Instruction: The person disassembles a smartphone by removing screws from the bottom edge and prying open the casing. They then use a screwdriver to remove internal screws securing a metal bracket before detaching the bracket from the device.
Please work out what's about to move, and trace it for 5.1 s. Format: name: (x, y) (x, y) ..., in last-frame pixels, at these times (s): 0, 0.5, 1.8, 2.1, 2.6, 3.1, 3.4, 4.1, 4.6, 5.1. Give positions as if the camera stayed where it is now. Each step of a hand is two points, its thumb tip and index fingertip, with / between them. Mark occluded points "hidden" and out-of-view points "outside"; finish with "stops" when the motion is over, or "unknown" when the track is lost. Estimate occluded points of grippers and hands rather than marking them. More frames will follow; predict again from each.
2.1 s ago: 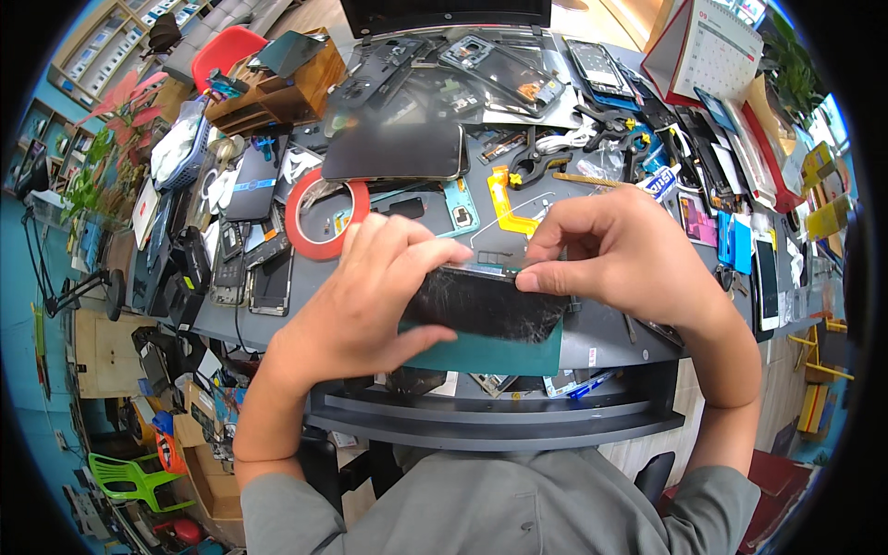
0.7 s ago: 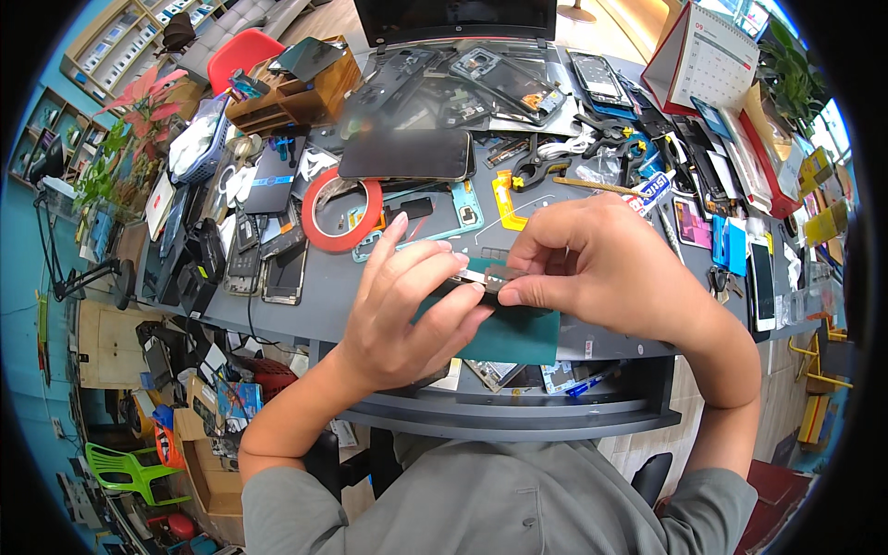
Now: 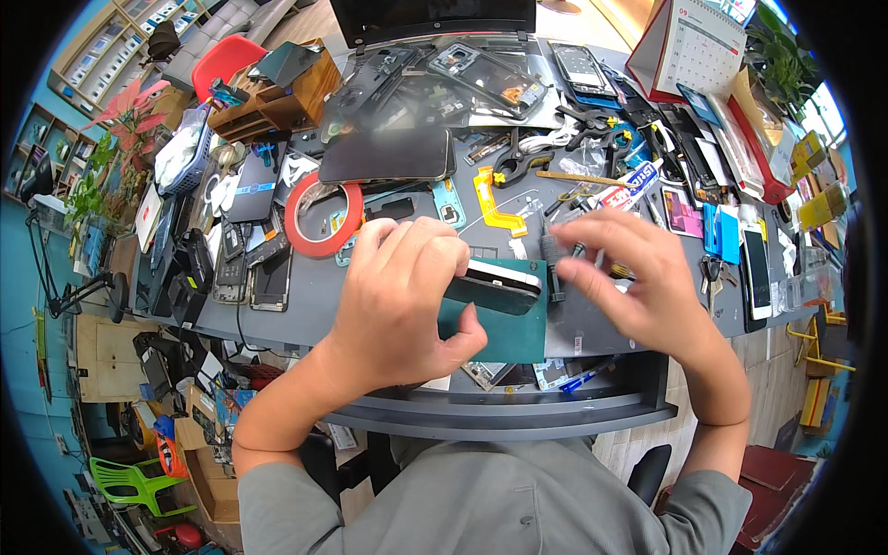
smartphone with cracked screen: (472, 283) (471, 269) (476, 266) (474, 263) (462, 257) (456, 251) (451, 252) (417, 259) (421, 271) (421, 270)
left hand: (457, 310)/(459, 264) (470, 314)/(477, 227) (506, 308)/(443, 220) (509, 307)/(451, 204) (508, 304)/(441, 199) (515, 284)/(426, 200) (527, 284)/(419, 201) (466, 263)/(413, 229) (461, 268)/(425, 226) (459, 271)/(417, 224)
right hand: (572, 270)/(557, 235) (559, 283)/(518, 241) (562, 244)/(502, 212) (544, 239)/(488, 204) (529, 238)/(500, 206) (552, 305)/(526, 265) (545, 287)/(514, 252) (488, 257)/(458, 241) (484, 271)/(458, 246) (485, 289)/(459, 256)

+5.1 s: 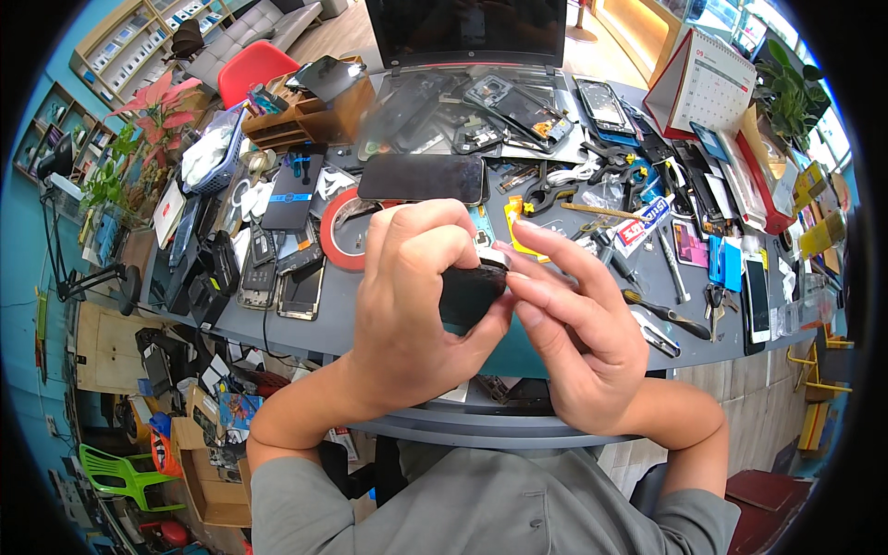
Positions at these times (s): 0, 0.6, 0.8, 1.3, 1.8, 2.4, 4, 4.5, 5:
smartphone with cracked screen: (469, 289) (471, 292) (471, 293) (469, 289) (458, 282) (449, 285) (438, 297) (452, 302) (433, 277)
left hand: (496, 291)/(474, 248) (483, 318)/(468, 248) (489, 319)/(471, 248) (485, 307)/(473, 250) (487, 268)/(470, 243) (478, 276)/(455, 255) (461, 289)/(434, 263) (466, 290)/(448, 269) (446, 274)/(425, 246)
right hand: (525, 308)/(507, 278) (528, 310)/(509, 280) (526, 317)/(508, 283) (523, 325)/(505, 286) (515, 335)/(499, 287) (503, 334)/(509, 295) (462, 377)/(475, 298) (457, 375)/(485, 299) (506, 304)/(504, 237)

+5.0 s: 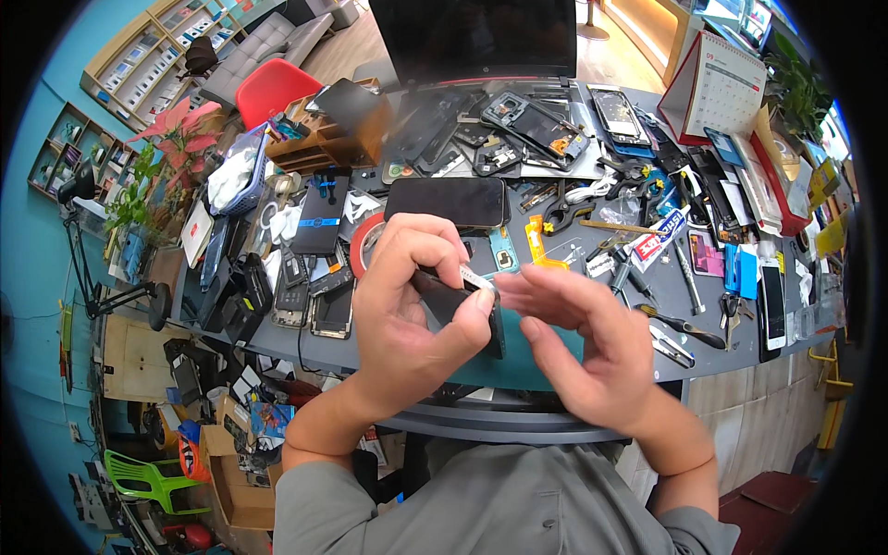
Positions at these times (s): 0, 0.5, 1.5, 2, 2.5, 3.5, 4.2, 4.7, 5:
smartphone with cracked screen: (458, 305) (453, 299) (486, 307) (487, 305) (487, 301) (497, 305) (495, 310) stops
left hand: (469, 301)/(450, 278) (465, 293)/(451, 270) (504, 303)/(472, 283) (494, 309)/(480, 283) (490, 292)/(477, 255) (458, 294)/(464, 275) (461, 309)/(470, 289) (458, 310)/(466, 295) (461, 313)/(466, 299)
right hand: (525, 327)/(522, 268) (506, 318)/(484, 262) (612, 282)/(614, 272) (600, 274)/(597, 256) (604, 257)/(609, 240) (544, 306)/(555, 282) (534, 320)/(547, 294) stops

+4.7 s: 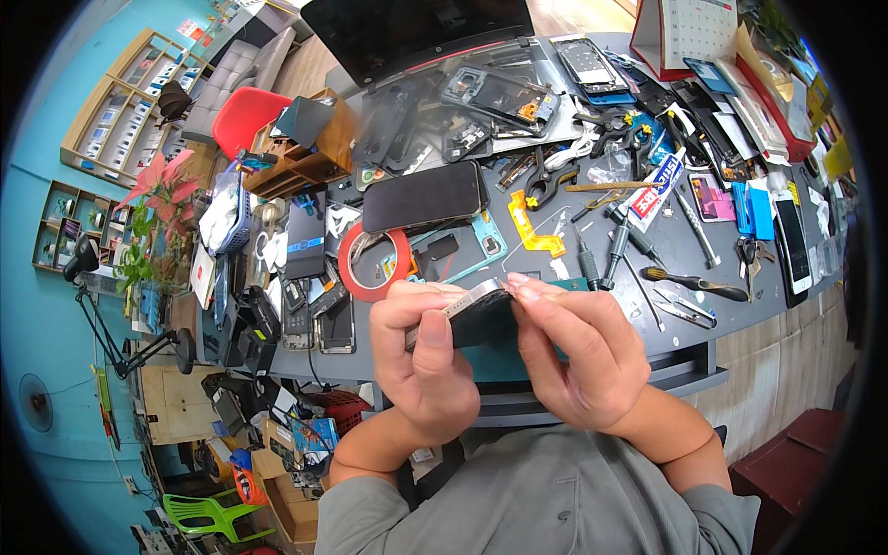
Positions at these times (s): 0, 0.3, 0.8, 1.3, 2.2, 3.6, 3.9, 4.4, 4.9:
smartphone with cracked screen: (472, 315) (472, 316) (468, 319) (466, 322) (453, 324) (511, 321) (548, 344) (578, 232) (468, 295)
left hand: (428, 323)/(438, 303) (432, 325)/(439, 306) (428, 326)/(435, 308) (424, 321)/(437, 309) (461, 323)/(451, 273) (532, 256)/(519, 184) (615, 271)/(606, 169) (409, 311)/(405, 226) (371, 333)/(439, 229)
right hand: (520, 316)/(524, 286) (519, 316)/(524, 288) (515, 317)/(523, 293) (514, 322)/(521, 302) (499, 326)/(505, 311) (537, 345)/(521, 236) (561, 330)/(578, 221) (619, 272)/(647, 169) (546, 351)/(575, 239)

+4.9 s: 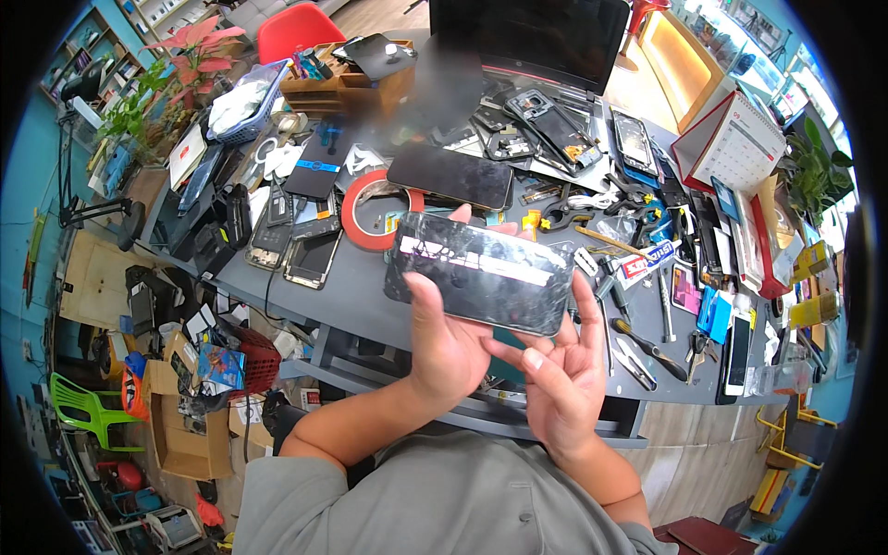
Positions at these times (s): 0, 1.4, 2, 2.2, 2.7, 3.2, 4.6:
smartphone with cracked screen: (479, 273) (498, 279) (511, 282) (511, 281) (511, 259) (505, 266) (508, 271)
left hand: (388, 267)/(470, 207) (402, 204)/(517, 216) (493, 248)/(503, 212) (488, 254)/(507, 206) (467, 225)/(516, 175) (460, 242)/(509, 187) (452, 235)/(503, 233)
right hand: (528, 349)/(576, 269) (472, 364)/(487, 338) (453, 383)/(485, 318) (462, 411)/(505, 320) (548, 290)/(573, 232) (544, 292)/(557, 244) (543, 297)/(554, 247)

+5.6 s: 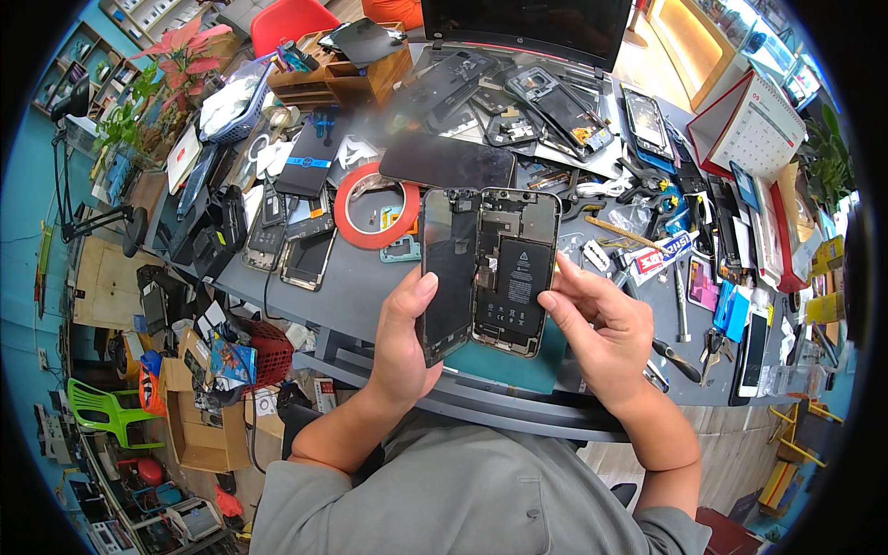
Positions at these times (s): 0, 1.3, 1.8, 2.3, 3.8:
smartphone with cracked screen: (505, 272) (478, 312) (475, 321) stops
left hand: (422, 276)/(470, 254) (417, 312)/(455, 270) (408, 334)/(429, 238) (400, 360)/(409, 250) (414, 344)/(397, 249)
right hand: (542, 301)/(554, 257) (514, 339)/(543, 281) (518, 347)/(539, 287) (645, 321)/(638, 320) (702, 270)/(710, 272)

